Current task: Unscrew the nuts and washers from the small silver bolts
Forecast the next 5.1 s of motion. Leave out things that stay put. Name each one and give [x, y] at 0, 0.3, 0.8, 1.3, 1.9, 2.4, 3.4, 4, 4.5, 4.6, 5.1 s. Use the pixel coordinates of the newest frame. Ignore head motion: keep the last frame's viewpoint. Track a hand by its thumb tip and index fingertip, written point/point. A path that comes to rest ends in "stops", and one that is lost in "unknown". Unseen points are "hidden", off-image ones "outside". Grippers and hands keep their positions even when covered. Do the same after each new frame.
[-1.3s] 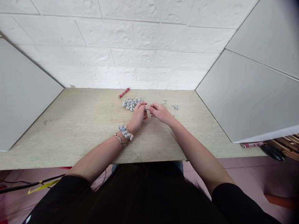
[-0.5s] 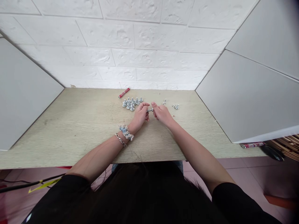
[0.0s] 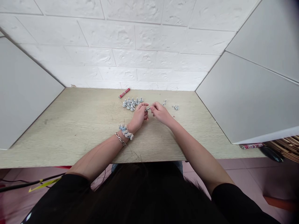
small silver nut: [151, 108] [153, 107] [164, 111] [161, 114] [160, 116] [158, 117] [158, 117] hidden hidden hidden hidden
left hand: [147, 108]/[148, 105] [147, 108]/[147, 105] [147, 108]/[147, 106] [147, 107]/[148, 106] [147, 108]/[149, 106] [147, 108]/[148, 107] [147, 107]/[149, 109] [148, 102]/[148, 108] [151, 104]/[147, 110] [150, 103]/[147, 110] [151, 109]/[151, 110]
right hand: [150, 107]/[152, 110] [153, 107]/[154, 108] [165, 110]/[164, 113] [163, 113]/[165, 117] [163, 115]/[165, 119] [178, 100]/[175, 102] [157, 107]/[154, 106] [149, 108]/[149, 108] [147, 112]/[147, 110] [146, 112]/[147, 110] [152, 113]/[151, 113]

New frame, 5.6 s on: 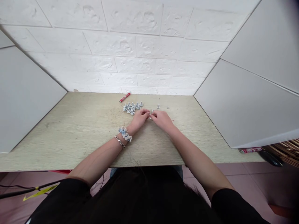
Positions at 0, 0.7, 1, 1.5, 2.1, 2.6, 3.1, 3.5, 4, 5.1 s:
silver bolt with nut and washer: hidden hidden hidden hidden [134, 109] [146, 114] [147, 112] [148, 111] [149, 112] [150, 113]
left hand: [150, 113]/[151, 114] [147, 111]/[150, 111] [139, 106]/[136, 111] [134, 111]/[132, 112] [134, 111]/[135, 110] [146, 110]/[145, 109] [147, 108]/[146, 109] [147, 107]/[146, 107] [152, 111]/[150, 111] [153, 111]/[151, 114]
right hand: [151, 116]/[151, 118] [150, 113]/[150, 117] [149, 118]/[149, 119] [148, 119]/[147, 120] [147, 117]/[146, 114] [145, 118]/[145, 116] [145, 116]/[145, 111] [149, 111]/[148, 113] [151, 109]/[152, 115] [150, 110]/[153, 115]

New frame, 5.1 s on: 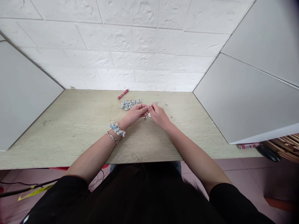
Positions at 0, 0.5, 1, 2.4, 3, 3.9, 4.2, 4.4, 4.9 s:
right hand: [147, 106]/[151, 112] [148, 107]/[150, 112] [146, 108]/[149, 111] [148, 112]/[147, 112] [150, 103]/[152, 110] [147, 108]/[150, 112] [148, 110]/[147, 109] stops

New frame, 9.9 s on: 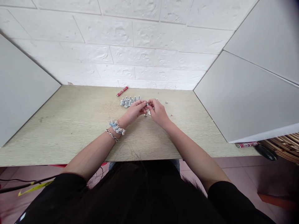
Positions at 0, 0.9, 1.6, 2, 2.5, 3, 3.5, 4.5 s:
left hand: [148, 103]/[148, 105] [147, 100]/[147, 107] [148, 109]/[149, 103] stops
right hand: [149, 106]/[147, 105] [148, 107]/[145, 104] [149, 104]/[148, 104] [148, 103]/[148, 105] [150, 106]/[150, 104] [149, 103]/[150, 105] [149, 101]/[153, 112] [151, 105]/[152, 107]

